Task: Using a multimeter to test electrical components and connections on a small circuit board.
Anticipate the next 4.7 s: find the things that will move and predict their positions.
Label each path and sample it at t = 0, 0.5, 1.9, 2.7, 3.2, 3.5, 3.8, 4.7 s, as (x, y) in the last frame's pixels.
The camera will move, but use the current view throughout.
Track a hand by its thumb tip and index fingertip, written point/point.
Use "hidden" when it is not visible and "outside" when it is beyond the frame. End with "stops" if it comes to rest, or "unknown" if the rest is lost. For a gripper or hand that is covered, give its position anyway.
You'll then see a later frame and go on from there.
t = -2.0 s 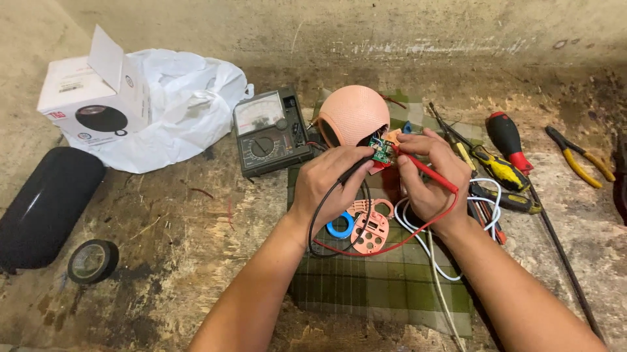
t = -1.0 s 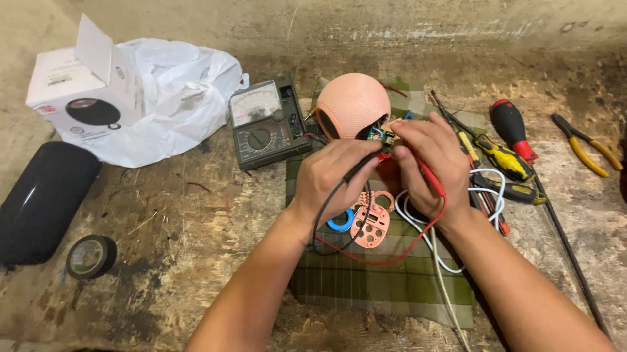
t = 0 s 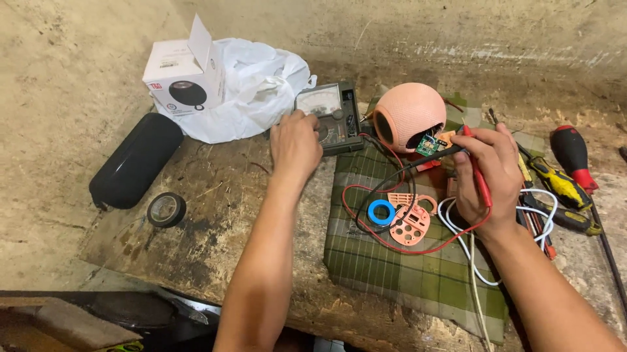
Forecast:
red multimeter probe: (478, 174) (477, 172) (467, 182) (470, 174) stops
black multimeter probe: (440, 154) (438, 155) (416, 168) (408, 164) stops
left hand: (315, 136)/(318, 128) (286, 125)/(301, 101) (436, 173)/(440, 146) (424, 159)/(427, 150) stops
right hand: (463, 152)/(457, 139) (461, 152)/(456, 139) (449, 163)/(444, 148) (444, 157)/(441, 151) stops

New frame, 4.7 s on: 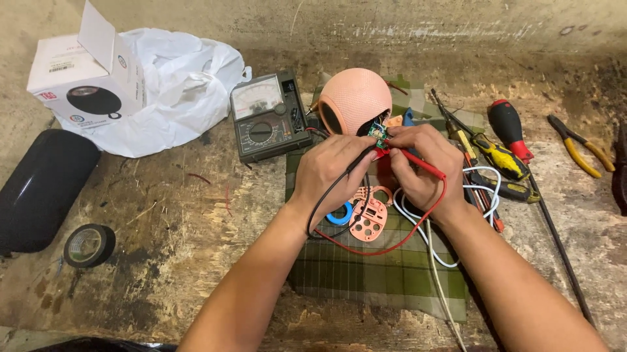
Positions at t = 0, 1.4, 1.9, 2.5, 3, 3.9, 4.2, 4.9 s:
red multimeter probe: (419, 163) (196, 116) (325, 123) (369, 139) (359, 138) (340, 137) (343, 143) (349, 142)
black multimeter probe: (361, 157) (466, 117) (406, 143) (410, 143) (448, 120) (427, 133) (424, 143) (420, 142)
left hand: (374, 153)/(377, 143) (243, 121)/(278, 132) (340, 144)/(337, 159) (361, 159)/(340, 173) (349, 162)/(330, 169) (368, 118)/(364, 105) (376, 133)/(370, 130) (373, 135)/(369, 140)
right hand: (394, 146)/(389, 142) (456, 110)/(446, 119) (411, 147)/(397, 131) (427, 149)/(392, 146) (432, 126)/(425, 120) (406, 127)/(406, 118) (401, 137)/(399, 132) (395, 139)/(394, 134)

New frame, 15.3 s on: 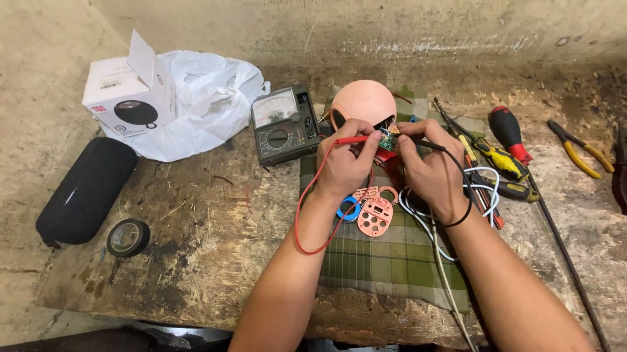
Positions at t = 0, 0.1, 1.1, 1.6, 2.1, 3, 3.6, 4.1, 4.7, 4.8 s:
red multimeter probe: (353, 140) (349, 139) (337, 137) (323, 139) (329, 140) (333, 139) (352, 142) (349, 139) (354, 140) (354, 141)
black multimeter probe: (425, 144) (430, 140) (435, 126) (440, 126) (437, 126) (437, 126) (422, 143) stops
left hand: (377, 134)/(373, 136) (374, 130)/(371, 134) (351, 119)/(351, 110) (333, 118)/(337, 111) (343, 118)/(343, 111) (346, 122)/(351, 117) (370, 130)/(372, 137) (367, 126)/(371, 134) (373, 129)/(375, 137) (374, 129)/(376, 137)
right hand: (403, 135)/(402, 132) (411, 132)/(409, 126) (423, 121)/(420, 112) (423, 121)/(421, 109) (422, 120)/(417, 111) (421, 118)/(419, 109) (404, 139)/(397, 130) (397, 140)/(390, 132) stops

